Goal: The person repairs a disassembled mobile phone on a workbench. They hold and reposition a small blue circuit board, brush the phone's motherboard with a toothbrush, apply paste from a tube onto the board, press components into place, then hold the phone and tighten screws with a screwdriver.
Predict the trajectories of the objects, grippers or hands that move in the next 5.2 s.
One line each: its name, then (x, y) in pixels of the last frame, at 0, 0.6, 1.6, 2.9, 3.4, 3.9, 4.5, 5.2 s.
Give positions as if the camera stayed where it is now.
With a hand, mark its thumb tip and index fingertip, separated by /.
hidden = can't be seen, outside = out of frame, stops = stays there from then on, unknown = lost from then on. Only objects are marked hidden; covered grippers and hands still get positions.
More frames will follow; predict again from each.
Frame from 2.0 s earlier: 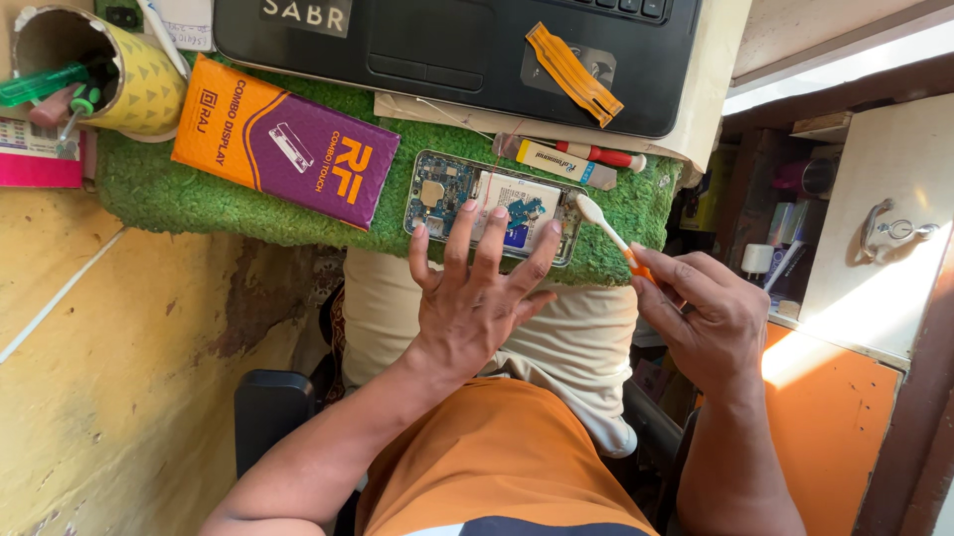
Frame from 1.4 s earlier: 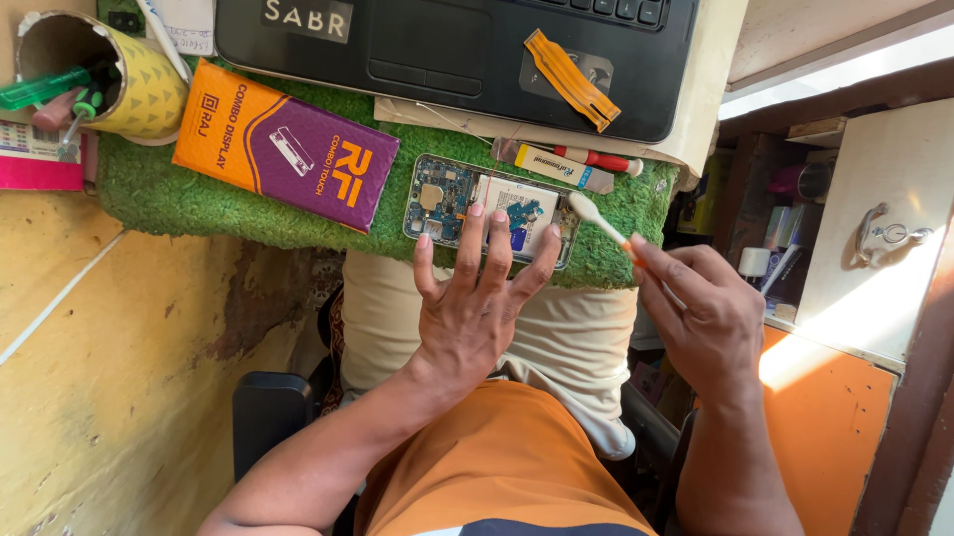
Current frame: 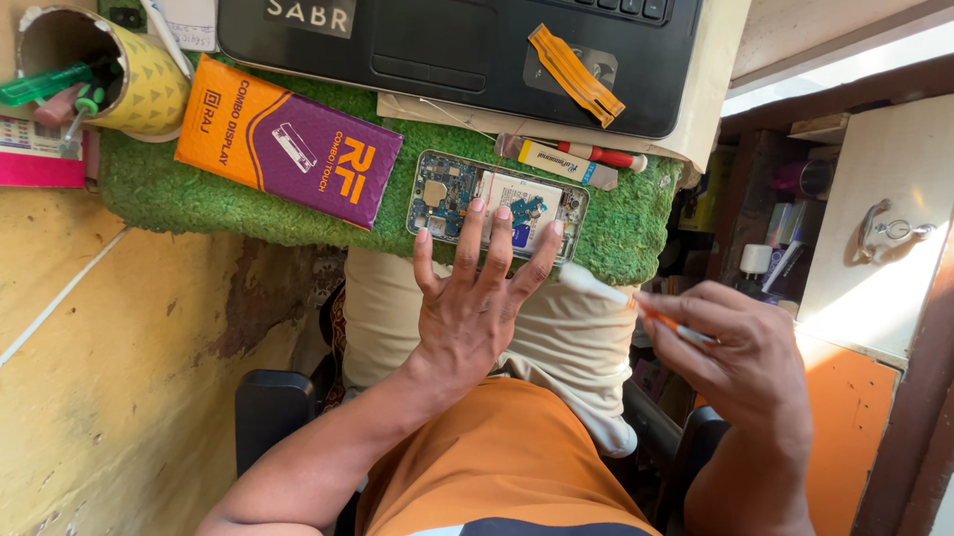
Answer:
orange and white toothbrush: (641, 305) (628, 302) (589, 44) (579, 47) stops
left hand: (502, 262)/(556, 227) (517, 260)/(546, 225) (532, 285)/(514, 231) (523, 228)/(526, 212) (558, 282)/(558, 269) unknown
right hand: (653, 314)/(648, 285) (643, 306)/(636, 277) (636, 66)/(636, 64) (612, 156)/(616, 139) (612, 162)/(606, 140) (610, 161)/(599, 137) (614, 156)/(602, 131) (607, 151)/(597, 129)

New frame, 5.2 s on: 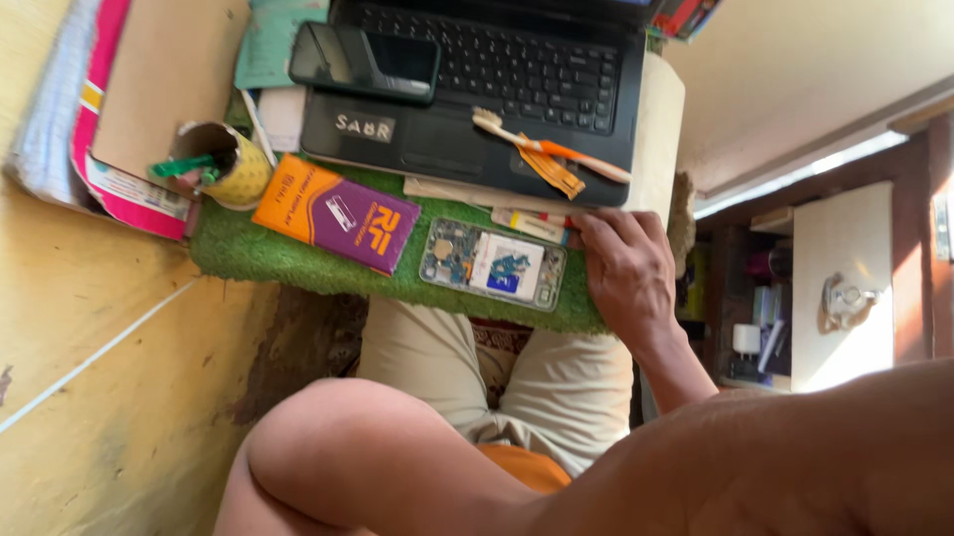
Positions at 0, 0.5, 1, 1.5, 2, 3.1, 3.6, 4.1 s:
flat metal pry tool with yellow and white label: (537, 226) (537, 226) (537, 226) (537, 226) (537, 226) (541, 231) (572, 227) (614, 275)
left hand: (918, 519)/(930, 508) outside/(721, 520) (573, 380)/(555, 375) (507, 298)/(496, 289) (510, 296)/(510, 270) (507, 288)/(499, 269) (511, 289)/(502, 266) (528, 313)/(524, 280)
right hand: (588, 234)/(578, 216) (589, 237)/(578, 216) (590, 241)/(585, 219) (586, 244)/(587, 235) (584, 259)/(576, 242) (584, 253)/(583, 241) (614, 259)/(618, 254) (586, 282)/(592, 265)

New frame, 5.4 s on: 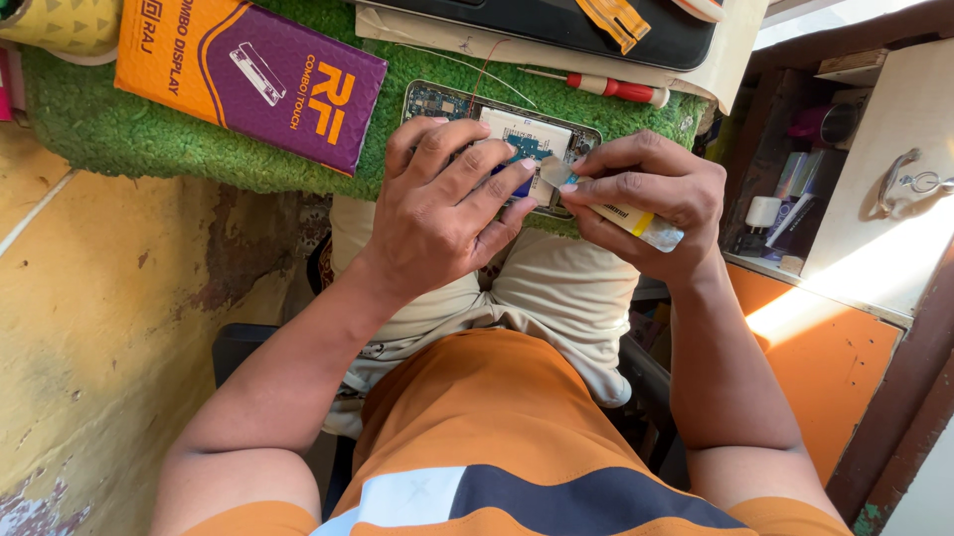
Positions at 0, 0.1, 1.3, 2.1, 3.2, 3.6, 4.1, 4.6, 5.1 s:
flat metal pry tool with yellow and white label: (614, 210) (615, 210) (611, 206) (627, 198) (621, 203) (620, 204) (617, 203) (644, 189) (627, 203)
left hand: (528, 200)/(526, 164) (528, 200)/(525, 163) (519, 187)/(518, 164) (537, 218)/(541, 169) (533, 223)/(530, 183) (528, 217)/(528, 183) (535, 219)/(531, 186) (540, 219)/(532, 166) (528, 217)/(534, 190)
right hand: (568, 204)/(571, 185) (568, 204)/(568, 186) (566, 200)/(568, 181) (580, 198)/(581, 174) (578, 199)/(577, 177) (577, 202)/(576, 180) (579, 205)/(578, 180) (592, 191)/(602, 166) (583, 200)/(585, 178)

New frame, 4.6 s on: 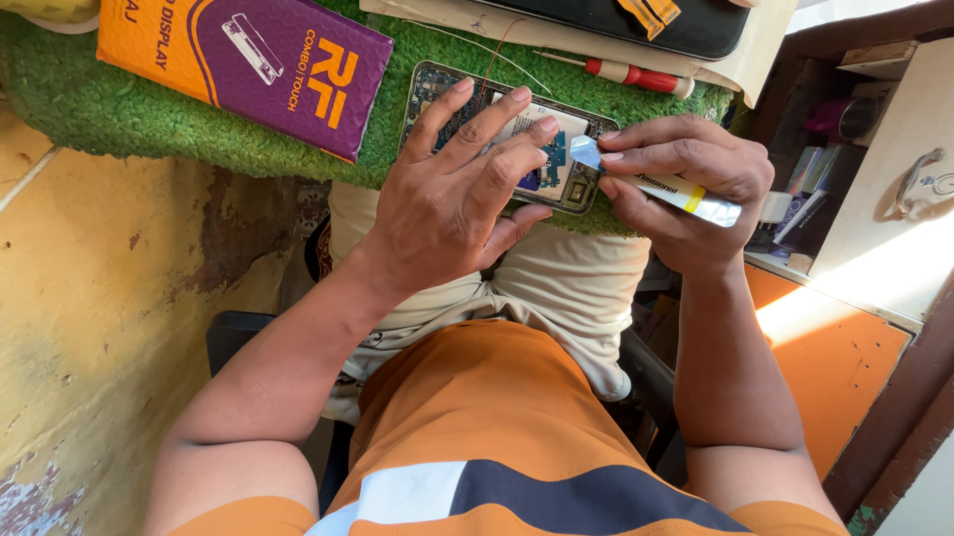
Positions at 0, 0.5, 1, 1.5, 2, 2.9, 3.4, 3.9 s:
flat metal pry tool with yellow and white label: (657, 183) (638, 197) (633, 196) (632, 196) (631, 198) (620, 208) (615, 212) (602, 219)
left hand: (547, 210)/(542, 155) (535, 208)/(542, 180) stops
right hand: (602, 182)/(615, 157) (592, 192)/(596, 169) (588, 195)/(589, 170) (586, 196)/(589, 172) (588, 194)/(589, 168) (577, 187)/(585, 167) (574, 184)/(582, 163) (570, 199)/(571, 177)

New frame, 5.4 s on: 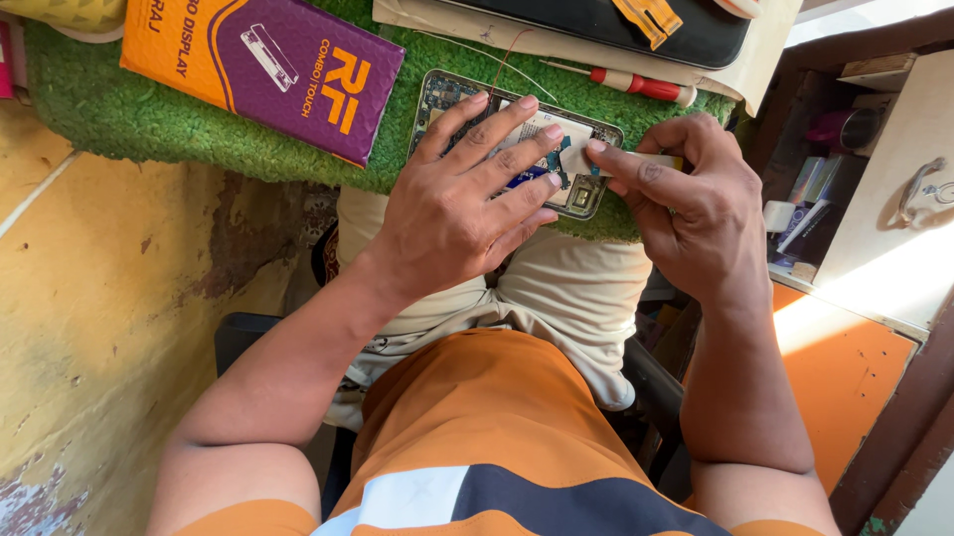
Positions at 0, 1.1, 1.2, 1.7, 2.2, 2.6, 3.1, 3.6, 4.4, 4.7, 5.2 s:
flat metal pry tool with yellow and white label: (634, 164) (599, 169) (599, 170) (599, 172) (599, 173) (599, 180) (598, 175) (596, 173) (598, 173) (598, 179) (592, 185)
right hand: (624, 184)/(601, 150) (606, 188)/(597, 153) (605, 188)/(599, 157) (610, 190)/(602, 164) (608, 191)/(601, 165) (610, 193)/(602, 167) (611, 191)/(601, 162) (608, 190)/(594, 155) (612, 193)/(601, 156) (615, 198)/(602, 162) (607, 203)/(595, 168)

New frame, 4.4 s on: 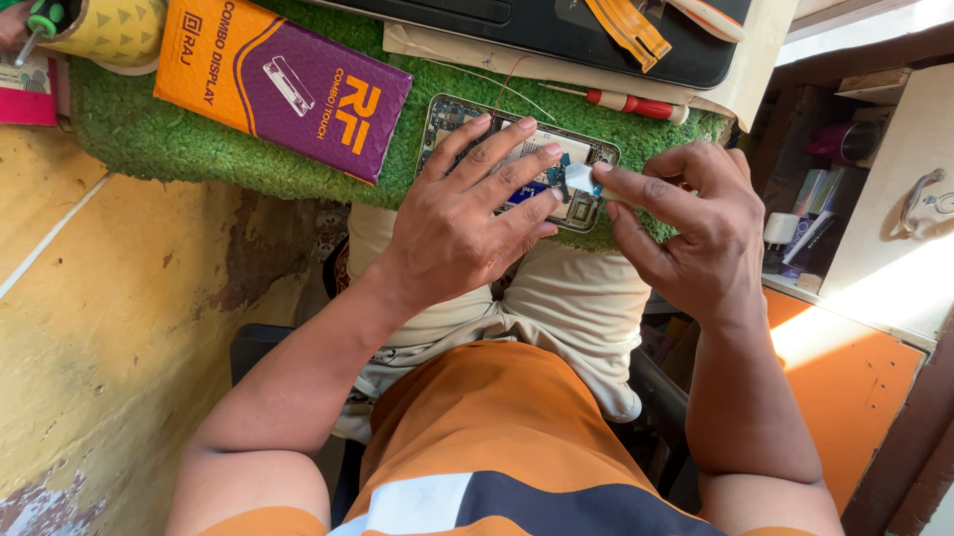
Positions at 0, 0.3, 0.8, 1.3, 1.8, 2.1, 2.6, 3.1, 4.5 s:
flat metal pry tool with yellow and white label: (599, 188) (600, 194) (594, 199) (589, 201) (589, 205) (589, 206) (588, 208) (586, 207) (598, 196)
left hand: (549, 226)/(554, 200) (550, 226)/(562, 197) (547, 225)/(568, 198) (550, 225)/(564, 197) (546, 223)/(564, 200) (545, 223)/(561, 201) (544, 225)/(559, 204) (548, 223)/(560, 201) (553, 224)/(571, 190)
right hand: (613, 207)/(601, 171) (617, 211)/(602, 177) (608, 217)/(596, 183) (601, 217)/(590, 186) (602, 224)/(590, 192) (600, 223)/(589, 195) (599, 224)/(587, 197) (595, 226)/(585, 195) (609, 216)/(601, 184)

